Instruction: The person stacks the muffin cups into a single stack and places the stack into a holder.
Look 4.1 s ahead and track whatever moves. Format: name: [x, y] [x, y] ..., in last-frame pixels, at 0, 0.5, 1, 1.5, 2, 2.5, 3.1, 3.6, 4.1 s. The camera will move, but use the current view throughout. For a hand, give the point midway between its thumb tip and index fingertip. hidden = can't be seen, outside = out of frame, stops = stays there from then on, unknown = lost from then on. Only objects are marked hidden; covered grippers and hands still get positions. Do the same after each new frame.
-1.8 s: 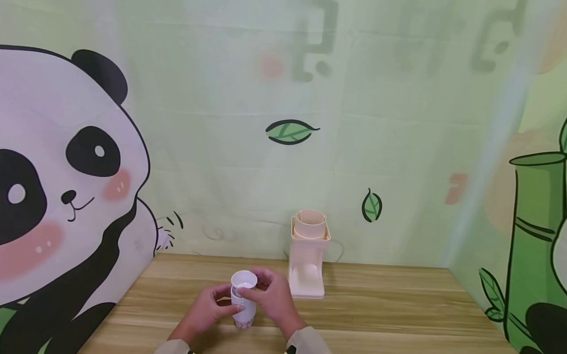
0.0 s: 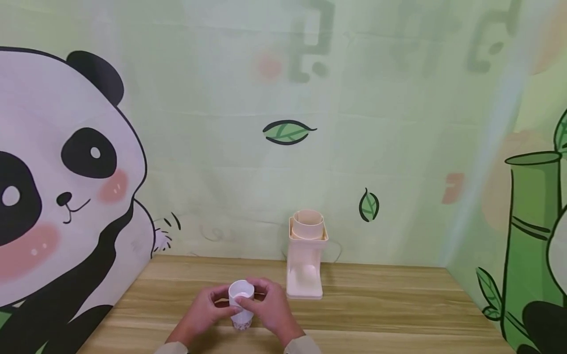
stack of white patterned muffin cups: [241, 310] [242, 310] [240, 309] [241, 306] [242, 305] [246, 303] [251, 290] [258, 275] [266, 259]
left hand: [242, 289] [242, 288] [241, 288] [238, 288] [238, 287] [241, 285] [246, 272] [252, 258] [260, 244]
right hand: [242, 280] [242, 280] [242, 280] [246, 285] [246, 286] [250, 284] [255, 271] [261, 257] [269, 244]

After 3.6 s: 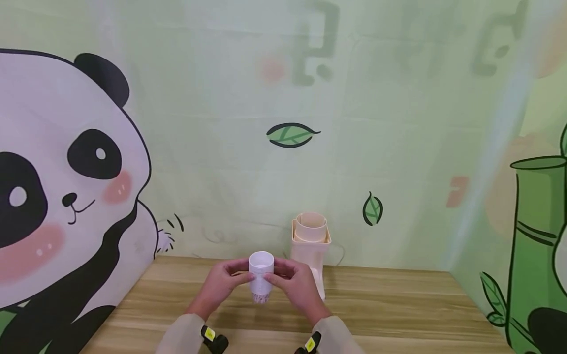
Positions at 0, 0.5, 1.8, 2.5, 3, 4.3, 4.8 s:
stack of white patterned muffin cups: [261, 277] [269, 262] [296, 224] [306, 208] [311, 203] [314, 210] [313, 213]
left hand: [255, 260] [263, 246] [287, 209] [296, 195] [302, 190] [305, 199] [305, 203]
right hand: [264, 259] [273, 246] [298, 210] [308, 197] [313, 192] [315, 201] [314, 204]

